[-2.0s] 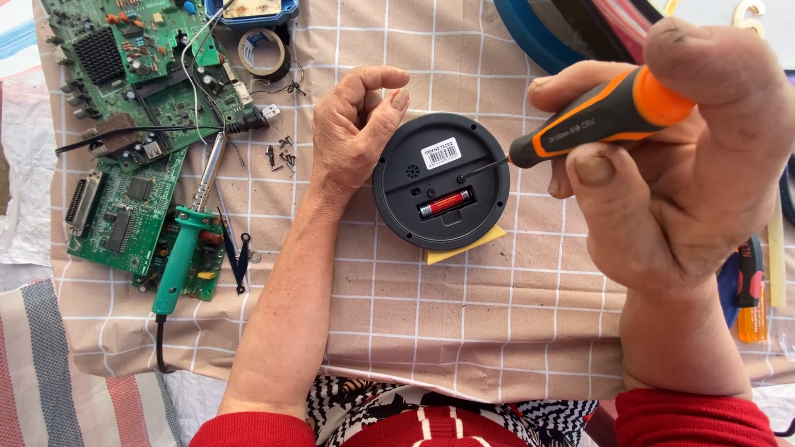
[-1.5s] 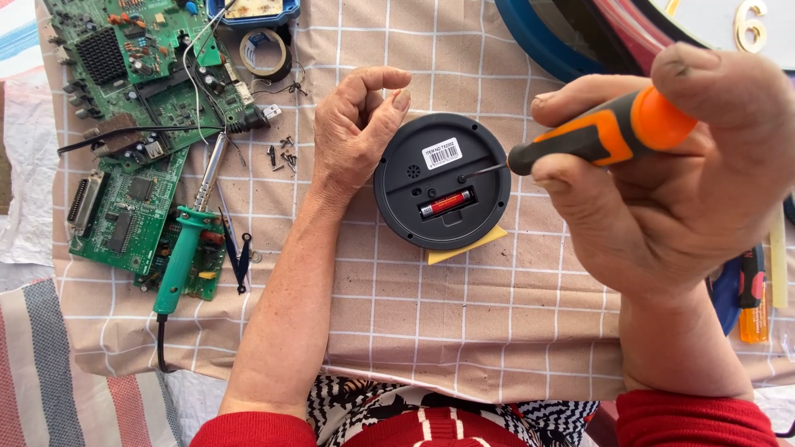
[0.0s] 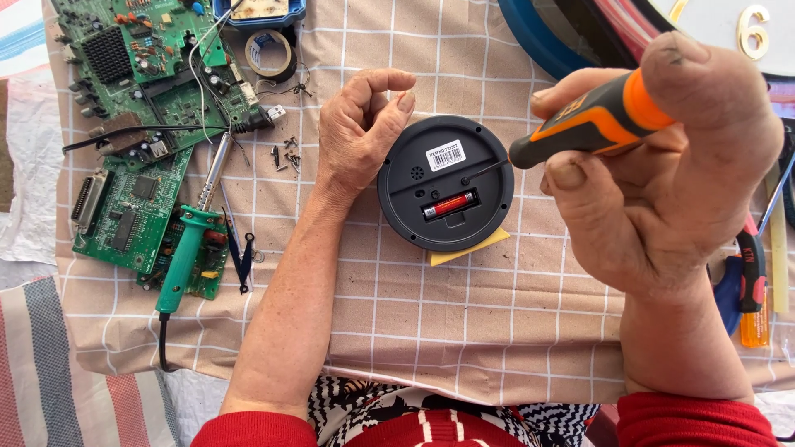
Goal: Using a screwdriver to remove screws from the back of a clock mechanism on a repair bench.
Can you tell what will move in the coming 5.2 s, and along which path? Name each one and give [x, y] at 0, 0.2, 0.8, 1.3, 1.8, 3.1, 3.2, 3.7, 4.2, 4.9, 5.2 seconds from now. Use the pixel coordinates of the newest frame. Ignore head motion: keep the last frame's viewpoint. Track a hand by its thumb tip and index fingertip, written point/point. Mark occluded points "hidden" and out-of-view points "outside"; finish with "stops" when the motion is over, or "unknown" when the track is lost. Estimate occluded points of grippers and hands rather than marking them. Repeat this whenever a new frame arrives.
orange and black screwdriver: [584, 127] [589, 114] [588, 116] [605, 134] [560, 149] [553, 191] [546, 190] [464, 187] [489, 192] [518, 161] [501, 170]
right hand: [562, 157]/[669, 69] [566, 142]/[691, 46] [535, 143]/[692, 45] [564, 161]/[741, 62] [528, 186]/[665, 96] [561, 218]/[671, 156] [563, 213]/[657, 158] [438, 229]/[490, 151] [491, 230]/[530, 145] [509, 198]/[555, 107] [484, 191]/[512, 128]

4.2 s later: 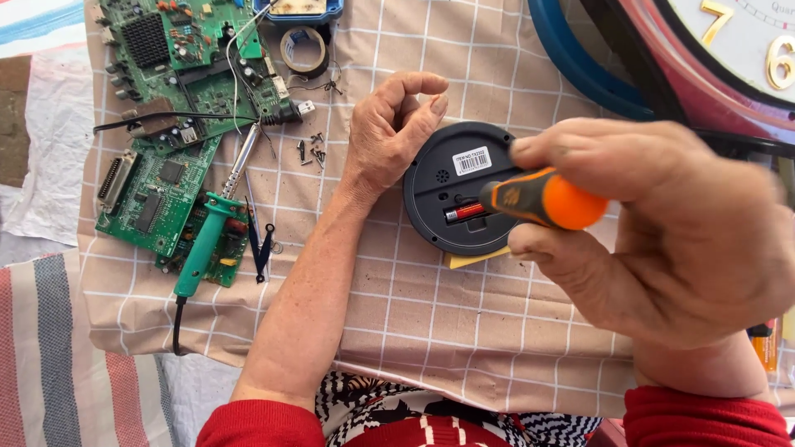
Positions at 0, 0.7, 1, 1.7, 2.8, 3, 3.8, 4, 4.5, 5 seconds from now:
orange and black screwdriver: [528, 197] [558, 170] [546, 177] [541, 174] [568, 174] [528, 198] [528, 175] [532, 154] [530, 161] [566, 164]
right hand: [526, 235]/[574, 155] [546, 205]/[601, 119] [527, 195]/[561, 137] [548, 196]/[565, 118] [519, 214]/[605, 117] [506, 227]/[533, 154] [520, 196]/[541, 108] [527, 191]/[572, 87] [522, 198]/[564, 106] [533, 193]/[638, 104]

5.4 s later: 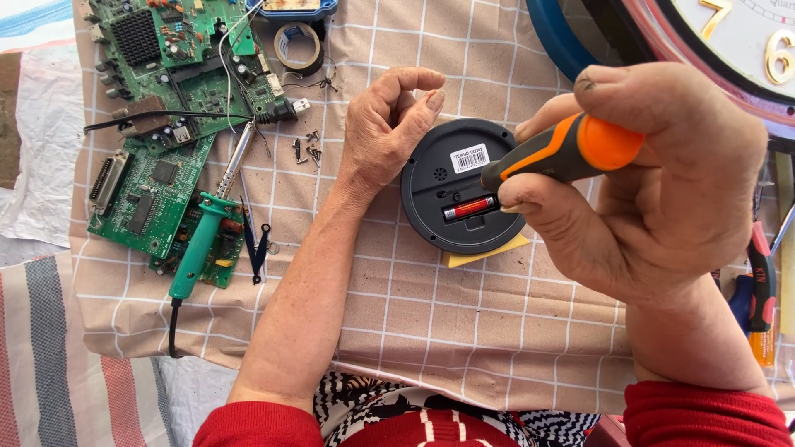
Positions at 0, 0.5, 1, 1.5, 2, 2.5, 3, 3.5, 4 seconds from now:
orange and black screwdriver: [549, 154] [543, 155] [579, 146] [572, 147] [547, 160] [605, 179] [556, 164] [544, 174] [547, 175]
right hand: [521, 183]/[602, 98] [514, 186]/[585, 101] [550, 173]/[652, 76] [544, 173]/[645, 79] [538, 197]/[596, 97] [560, 219]/[650, 117] [521, 192]/[583, 107] [508, 201]/[580, 116] [512, 203]/[581, 117]

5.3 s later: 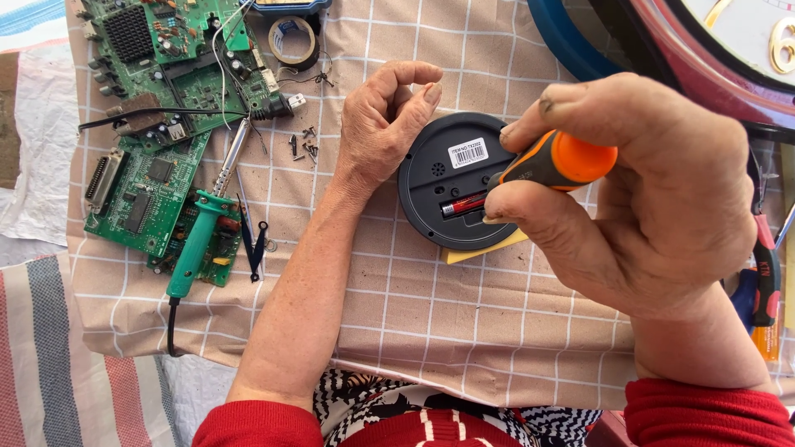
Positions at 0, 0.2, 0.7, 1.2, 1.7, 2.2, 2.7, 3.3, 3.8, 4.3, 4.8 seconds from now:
orange and black screwdriver: [542, 165] [532, 168] [555, 141] [568, 137] [570, 144] [574, 150] [571, 151] [566, 157] [552, 155] [563, 167] [564, 147]
right hand: [495, 200]/[569, 118] [504, 207]/[563, 109] [521, 181]/[610, 67] [534, 168]/[613, 73] [539, 176]/[620, 77] [544, 184]/[632, 78] [538, 184]/[620, 81] [535, 186]/[603, 97] [565, 188]/[594, 93] [550, 192]/[641, 112] [594, 169]/[614, 76]

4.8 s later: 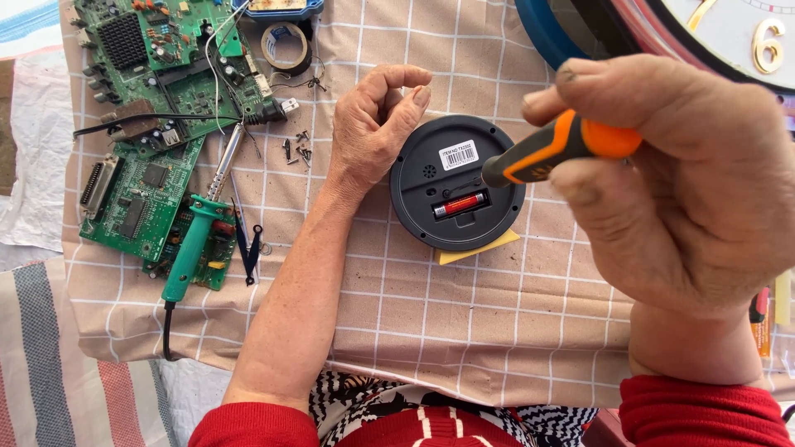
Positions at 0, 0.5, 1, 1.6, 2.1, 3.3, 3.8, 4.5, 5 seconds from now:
orange and black screwdriver: [547, 149] [522, 164] [543, 173] [563, 149] [518, 162] [521, 161] [525, 181] [539, 136] [559, 134]
right hand: [575, 170]/[593, 80] [570, 194]/[548, 111] [497, 192]/[556, 119] [529, 186]/[572, 116] [515, 170]/[536, 121] [545, 182]/[539, 110] [493, 223]/[527, 117] [504, 164]/[590, 94] [516, 159]/[608, 71]

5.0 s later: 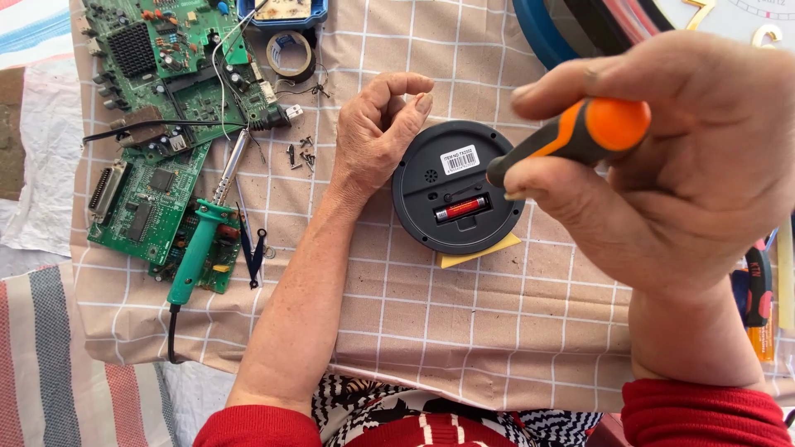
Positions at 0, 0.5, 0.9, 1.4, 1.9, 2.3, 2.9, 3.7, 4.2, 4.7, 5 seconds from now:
orange and black screwdriver: [556, 140] [553, 138] [504, 192] [534, 176] [555, 141] [503, 161] [517, 169] [532, 137] [518, 140] [512, 153] [517, 141]
left hand: [426, 100]/[429, 90] [426, 101]/[429, 91] [425, 102]/[430, 90] [425, 101]/[430, 89] [425, 101]/[430, 90] [425, 101]/[430, 90] [424, 101]/[429, 89] [424, 98]/[429, 89] [427, 104]/[432, 95] [427, 110]/[432, 98] [408, 119]/[395, 83]
right hand: [514, 165]/[603, 79] [529, 169]/[598, 87] [513, 215]/[507, 156] [491, 201]/[550, 126] [501, 188]/[595, 90] [490, 198]/[522, 113] [489, 206]/[533, 123] [503, 182]/[579, 63] [498, 187]/[551, 79] [471, 188]/[521, 95] [476, 179]/[538, 81]

